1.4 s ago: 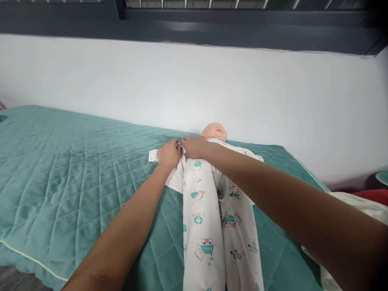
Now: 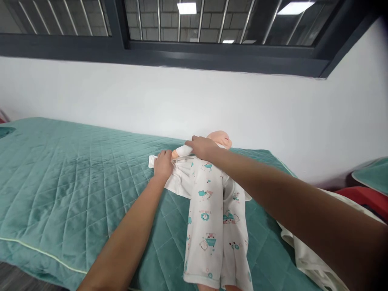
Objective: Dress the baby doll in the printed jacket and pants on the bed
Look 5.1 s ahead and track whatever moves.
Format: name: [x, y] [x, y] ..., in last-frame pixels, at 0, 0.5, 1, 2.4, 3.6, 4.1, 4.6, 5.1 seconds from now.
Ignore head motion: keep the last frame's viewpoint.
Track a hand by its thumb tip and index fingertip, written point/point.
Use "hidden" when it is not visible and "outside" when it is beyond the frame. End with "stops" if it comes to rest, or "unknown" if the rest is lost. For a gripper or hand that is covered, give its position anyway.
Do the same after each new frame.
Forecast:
baby doll: [213, 164] [210, 165] [211, 164] [213, 163] [198, 158] [199, 159] [195, 154] [197, 154]
white baby jacket: [181, 178] [178, 178] [179, 176] [241, 182] [240, 182] [238, 183] stops
left hand: [168, 159]/[172, 155] [169, 156]/[172, 151] [169, 157]/[171, 153] [191, 153]/[193, 148] [226, 163]/[226, 158] [231, 160]/[229, 159] [225, 154]/[225, 151] [226, 155]/[226, 153]
right hand: [193, 150]/[188, 147] [186, 158]/[184, 152] [217, 146]/[212, 144] [241, 164]/[239, 161] [248, 165]/[245, 158] [247, 164]/[244, 166] [253, 167]/[249, 165] [250, 164]/[245, 162]

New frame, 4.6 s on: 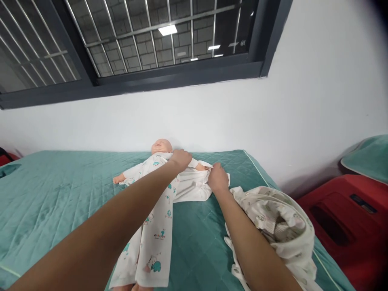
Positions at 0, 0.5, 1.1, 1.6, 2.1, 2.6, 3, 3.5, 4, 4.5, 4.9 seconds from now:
baby doll: [156, 166] [157, 166] [159, 169] [161, 171] [164, 171] [168, 170] [169, 170] [160, 171] stops
white pants with teal print: [153, 226] [153, 226] [153, 226] [153, 226] [153, 226] [153, 226] [153, 226] [153, 226] [144, 217] [144, 226] [146, 233]
left hand: [184, 162]/[187, 158] [184, 163]/[188, 160] [189, 169]/[191, 163] [186, 170]/[188, 161] [147, 165]/[151, 160] [144, 166]/[148, 163] [147, 168]/[150, 166] [150, 172]/[146, 170] [144, 176]/[146, 180] [144, 179]/[146, 179] [135, 193]/[135, 195]
right hand: [215, 170]/[213, 168] [212, 167]/[210, 166] [212, 167]/[207, 164] [208, 166]/[206, 167] [206, 165]/[206, 166] [204, 173]/[205, 167] [208, 172]/[209, 162] [180, 178]/[176, 169] [153, 184]/[158, 166] [159, 185]/[156, 188] [165, 185]/[161, 186]

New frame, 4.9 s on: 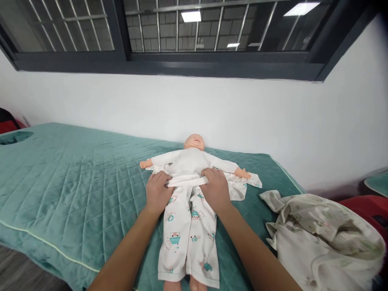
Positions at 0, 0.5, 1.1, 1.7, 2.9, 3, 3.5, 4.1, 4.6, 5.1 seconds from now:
white pants with teal print: [190, 225] [190, 225] [191, 223] [193, 210] [193, 215] [192, 216] [190, 222] [194, 268] [177, 286] [126, 205]
left hand: [170, 181]/[171, 183] [167, 195]/[171, 189] [176, 181]/[176, 176] [175, 185]/[179, 182] [171, 225]/[174, 223] [171, 222]/[172, 220] [178, 255]/[177, 223] outside unknown
right hand: [204, 179]/[200, 179] [206, 192]/[206, 192] [205, 195]/[211, 196] [204, 196]/[211, 194] [210, 215]/[210, 214] [209, 218]/[209, 217] outside/[197, 242] outside unknown

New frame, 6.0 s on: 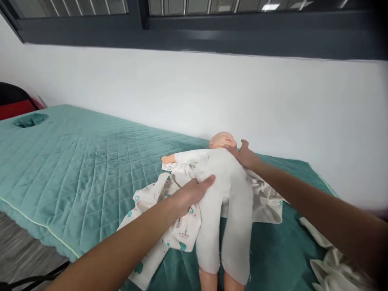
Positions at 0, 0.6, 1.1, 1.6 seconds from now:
baby doll: [223, 171] [161, 146] [131, 146] [131, 146]
white pants with teal print: [167, 222] [167, 222] [167, 222] [164, 215]
white baby jacket: [262, 200] [262, 200] [262, 200] [222, 186]
left hand: [223, 194]/[224, 193] [159, 139]/[166, 149] [104, 144]/[105, 148] [155, 218]/[151, 195]

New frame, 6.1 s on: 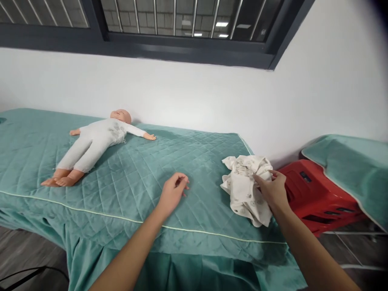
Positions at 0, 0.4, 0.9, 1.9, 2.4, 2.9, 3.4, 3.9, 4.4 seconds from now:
cream jacket with green print: hidden [193, 172] [184, 172] [188, 179] [195, 183] [194, 181] [195, 182] stops
cream pants with green print: hidden hidden hidden [265, 175] [251, 177] [241, 178] [237, 172] [244, 173] [259, 183]
left hand: [188, 179]/[189, 183] [175, 174]/[170, 163] [169, 171]/[174, 174] [165, 169]/[166, 173] [168, 170]/[167, 174] [167, 169]/[168, 173] [165, 168]/[166, 169] [178, 175]/[170, 167] [179, 169]/[180, 167]

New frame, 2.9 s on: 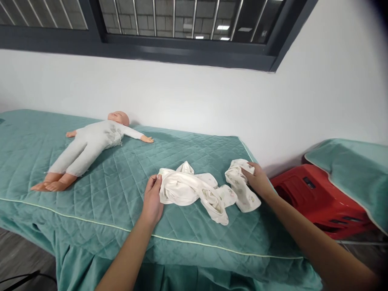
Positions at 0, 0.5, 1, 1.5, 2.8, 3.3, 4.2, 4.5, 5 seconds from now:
cream jacket with green print: [191, 188] [191, 189] [193, 188] [194, 189] [179, 193] [175, 189] [183, 163] stops
cream pants with green print: [241, 183] [238, 176] [245, 178] [260, 188] stops
left hand: [162, 174]/[163, 178] [160, 173]/[162, 173] [174, 180]/[166, 171] [174, 174]/[177, 172] [131, 148]/[133, 146] [169, 171]/[168, 166] [175, 146]/[173, 138] stops
right hand: [243, 167]/[247, 163] [237, 187]/[241, 167] [248, 191]/[255, 170] [257, 192]/[266, 178] [230, 155]/[224, 152] [180, 174]/[184, 165] [187, 148]/[198, 138] [188, 149]/[196, 139] [188, 149]/[195, 142]

